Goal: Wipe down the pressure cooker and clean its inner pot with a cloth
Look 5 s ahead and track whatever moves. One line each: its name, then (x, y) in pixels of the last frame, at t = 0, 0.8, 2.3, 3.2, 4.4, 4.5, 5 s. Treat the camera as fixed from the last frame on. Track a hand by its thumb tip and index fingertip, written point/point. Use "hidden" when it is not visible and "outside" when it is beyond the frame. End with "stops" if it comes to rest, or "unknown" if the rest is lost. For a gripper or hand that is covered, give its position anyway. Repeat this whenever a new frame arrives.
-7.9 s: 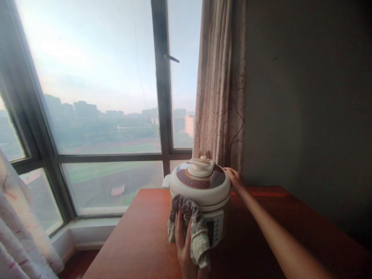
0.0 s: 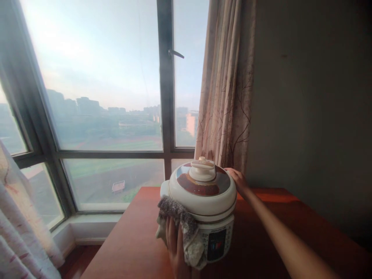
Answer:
gray cleaning cloth: (183, 228) hidden (167, 182) hidden hidden (176, 219) (188, 172)
gold and white pressure cooker body: (205, 232) (202, 224) (204, 220) stops

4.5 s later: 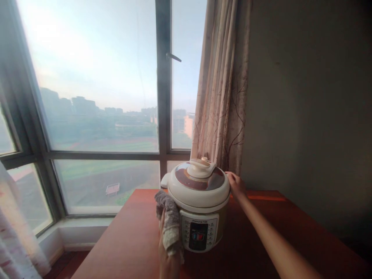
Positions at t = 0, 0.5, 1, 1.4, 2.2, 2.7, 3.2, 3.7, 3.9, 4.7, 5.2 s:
gray cleaning cloth: (169, 222) (183, 173) (167, 171) (161, 183) (160, 186) (163, 182) stops
white and brown cooker lid: (199, 180) (199, 180) (199, 180) (199, 180) (199, 180) (199, 180) (197, 182) (197, 182) (198, 180) (293, 198) (290, 238)
left hand: (178, 229)/(177, 214) (184, 182)/(187, 169) (175, 168)/(175, 167) (168, 177)/(167, 177) (165, 179)/(165, 178) (170, 175)/(171, 174) (169, 176)/(170, 175) stops
right hand: (229, 174)/(222, 173) (228, 174)/(222, 174) (228, 174)/(222, 173) (228, 173)/(221, 173) (227, 173)/(222, 173) (226, 169)/(225, 165) (189, 160)/(193, 160) (187, 164)/(194, 164) (190, 160)/(195, 160) (276, 163)/(282, 160) (275, 208)/(277, 202)

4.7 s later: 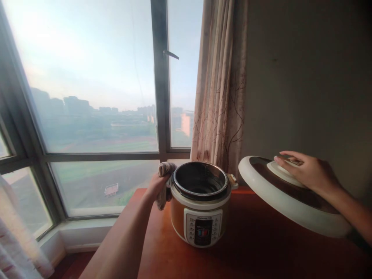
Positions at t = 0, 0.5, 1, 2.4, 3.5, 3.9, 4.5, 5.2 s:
gray cleaning cloth: (164, 180) (164, 180) (164, 181) (178, 172) (180, 159) (179, 157) (172, 144) (158, 207)
gold and white pressure cooker body: (201, 215) (201, 215) (201, 215) (201, 216) (199, 192) (198, 190) (201, 184) (201, 184)
white and brown cooker lid: (292, 191) (289, 229) hidden (282, 240) stops
dark inner pot: (201, 181) (201, 181) (201, 181) (200, 181) (199, 166) (198, 165) (201, 150) (207, 212)
left hand: (171, 175)/(170, 173) (170, 175)/(169, 173) (170, 175)/(169, 173) (179, 178)/(176, 173) (182, 162)/(179, 160) (182, 162)/(180, 159) (178, 140)/(174, 136) (166, 203)/(161, 192)
right hand: (276, 159)/(280, 155) (274, 201)/(276, 196) unknown

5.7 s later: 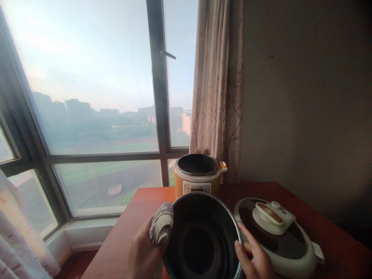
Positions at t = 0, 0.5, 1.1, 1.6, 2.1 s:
gray cleaning cloth: (162, 226) (162, 225) (159, 227) (174, 220) (189, 214)
right hand: (235, 238)/(237, 224) (232, 235)/(232, 222) (235, 236)/(233, 224) (248, 228)/(241, 218) (234, 224)/(233, 213)

